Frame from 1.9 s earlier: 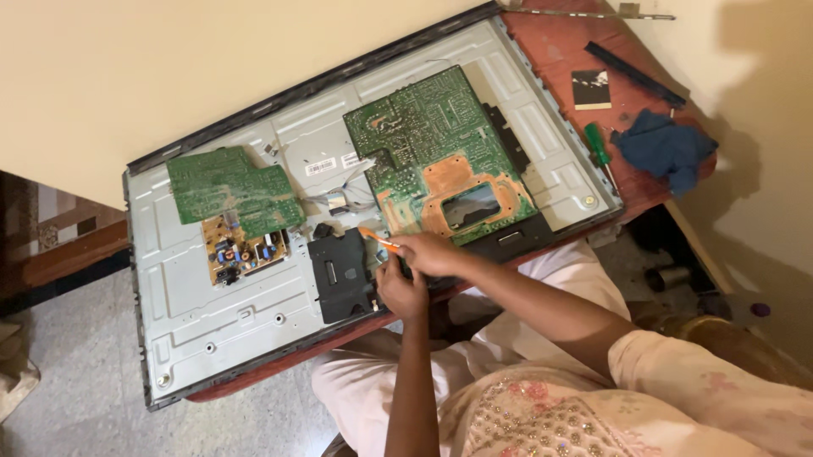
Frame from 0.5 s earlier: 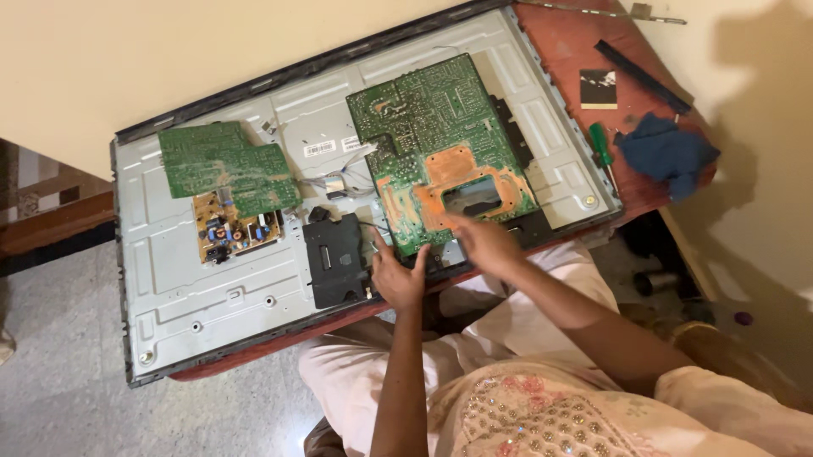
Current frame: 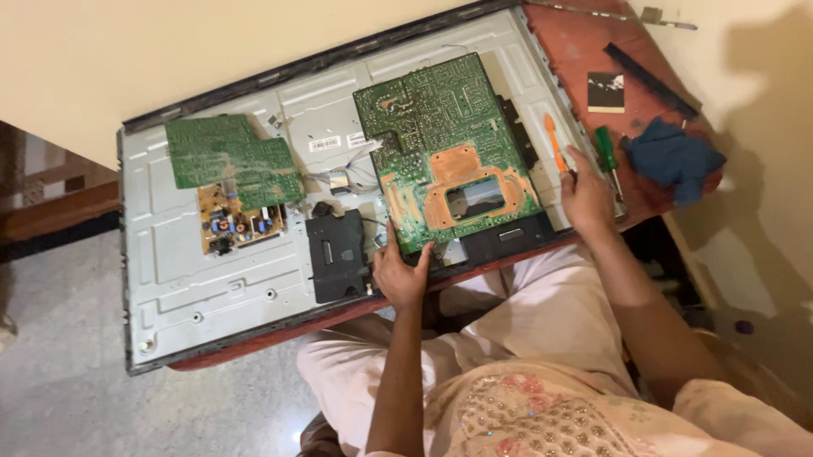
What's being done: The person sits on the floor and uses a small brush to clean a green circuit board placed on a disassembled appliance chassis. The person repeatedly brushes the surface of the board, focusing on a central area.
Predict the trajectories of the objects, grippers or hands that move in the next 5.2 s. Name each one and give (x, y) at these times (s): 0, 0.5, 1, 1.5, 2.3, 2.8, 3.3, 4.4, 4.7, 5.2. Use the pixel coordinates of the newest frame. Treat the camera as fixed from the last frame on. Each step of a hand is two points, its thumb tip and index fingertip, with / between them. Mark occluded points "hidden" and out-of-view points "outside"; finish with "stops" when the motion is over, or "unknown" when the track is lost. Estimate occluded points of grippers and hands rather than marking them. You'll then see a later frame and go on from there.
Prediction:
orange toothbrush: (556, 146) (543, 166) (546, 176) stops
right hand: (562, 173)/(563, 151) (553, 189)/(545, 167) (454, 196)/(434, 186) (446, 194)/(432, 187) (454, 190)/(435, 184) (457, 193)/(432, 188) (444, 188)/(437, 183) (442, 195)/(438, 183) (440, 199)/(426, 190) (439, 193)/(431, 186)

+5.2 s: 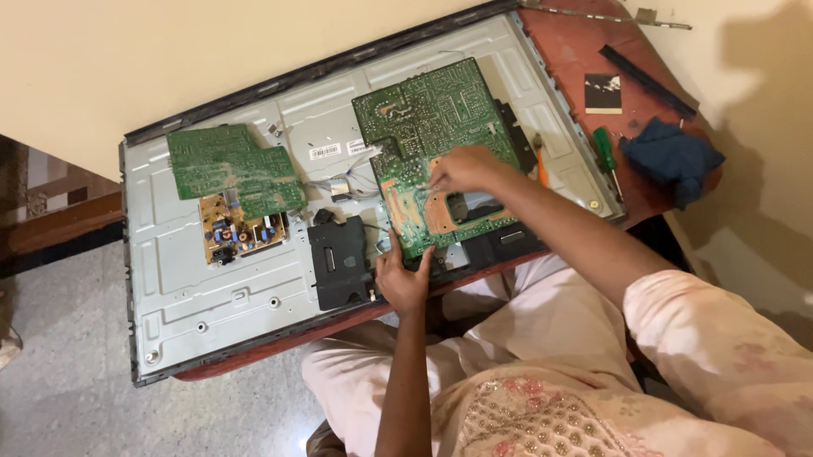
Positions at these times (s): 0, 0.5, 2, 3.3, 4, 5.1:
orange toothbrush: (541, 165) (541, 165) (541, 165) (541, 165) (541, 165) (556, 153)
right hand: (439, 196)/(432, 189) (442, 194)/(434, 187) (443, 196)/(429, 192) (445, 193)/(435, 192) (444, 193)/(433, 193) (569, 183)/(566, 162)

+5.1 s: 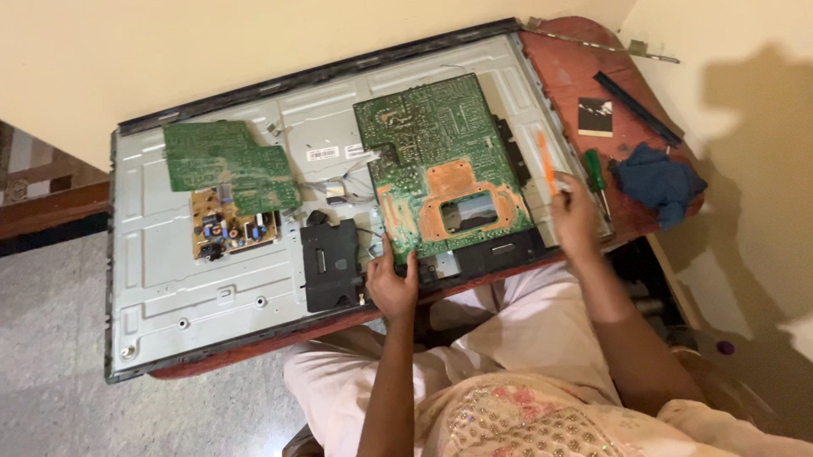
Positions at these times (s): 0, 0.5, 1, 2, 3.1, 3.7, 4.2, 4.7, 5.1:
orange toothbrush: (547, 165) (437, 209) (405, 207) (391, 249) (537, 202) stops
left hand: (411, 252)/(383, 234) (412, 252)/(383, 235) (412, 250)/(368, 232) (412, 254)/(366, 232) (413, 251)/(381, 233) stops
right hand: (557, 195)/(555, 175) (454, 236)/(447, 216) (434, 229)/(416, 211) (422, 267)/(409, 253) (466, 205)/(449, 190) (438, 205)/(424, 198) (436, 201)/(423, 198) (435, 200)/(426, 200) (432, 199)/(421, 196)

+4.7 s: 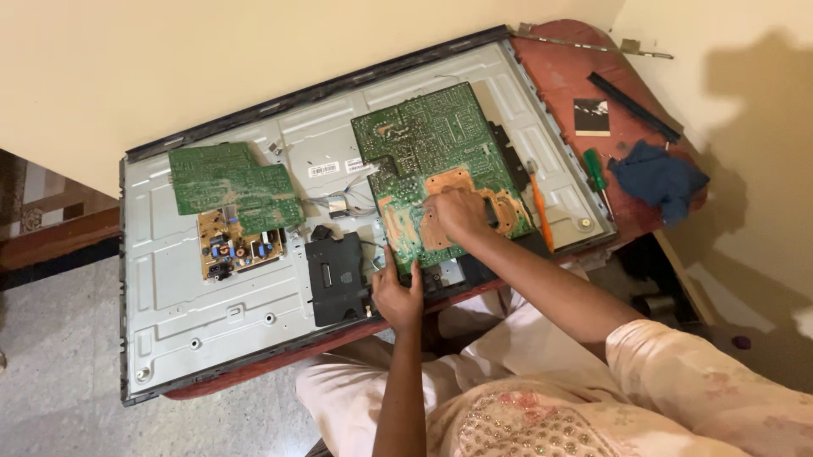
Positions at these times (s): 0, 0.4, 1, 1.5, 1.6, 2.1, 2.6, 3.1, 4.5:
orange toothbrush: (540, 207) (540, 207) (540, 207) (540, 207) (540, 207) (540, 207) (540, 207) (540, 207) (397, 250)
small thin metal scraper: (430, 201) (431, 202) (432, 203) (420, 209) (418, 210) (406, 215) (402, 215) hidden hidden
right hand: (440, 209)/(431, 209) (437, 208)/(426, 204) (443, 205)/(440, 205) (441, 211)/(429, 211) (430, 215)/(417, 212) (424, 221)/(408, 215) (417, 222)/(403, 218) (427, 218)/(416, 214) (417, 268)/(408, 252)

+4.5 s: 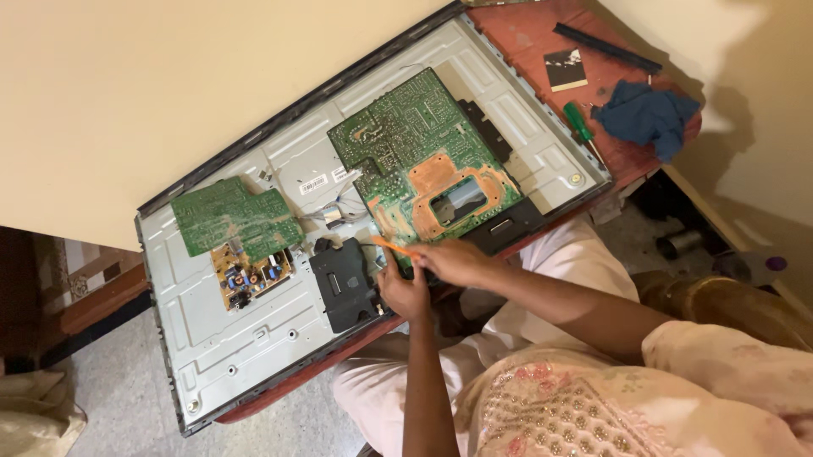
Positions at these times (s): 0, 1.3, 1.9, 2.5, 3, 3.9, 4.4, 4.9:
orange toothbrush: (395, 249) hidden (513, 164) (520, 180) stops
small thin metal scraper: hidden hidden hidden (411, 203) (410, 199) (436, 210) hidden hidden
right hand: (419, 262)/(409, 248) (475, 201)/(464, 190) (528, 182)/(525, 165) (423, 210)/(409, 208) (426, 200)/(414, 188) (450, 219)/(427, 199) (427, 222)/(411, 215) (431, 216)/(415, 212)

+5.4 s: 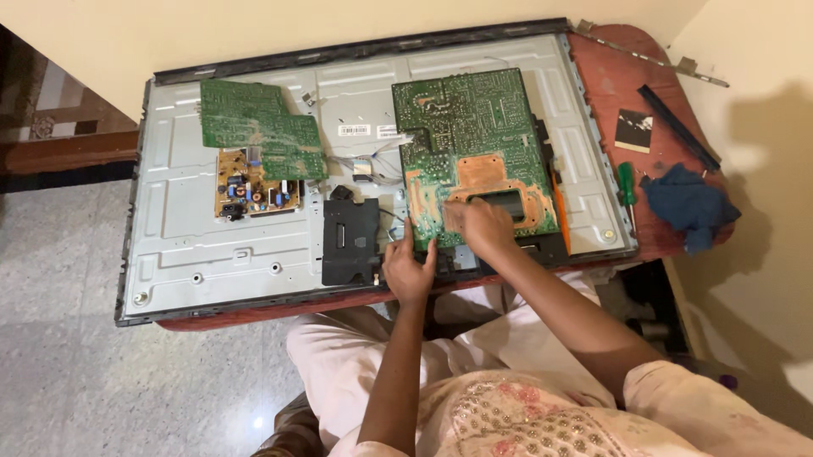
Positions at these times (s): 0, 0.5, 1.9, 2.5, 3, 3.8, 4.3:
right hand: (463, 217)/(445, 207) (462, 212)/(439, 203) (464, 199)/(454, 196) (464, 197)/(446, 198) (461, 198)/(444, 195) (455, 201)/(445, 197) (479, 206)/(456, 198)

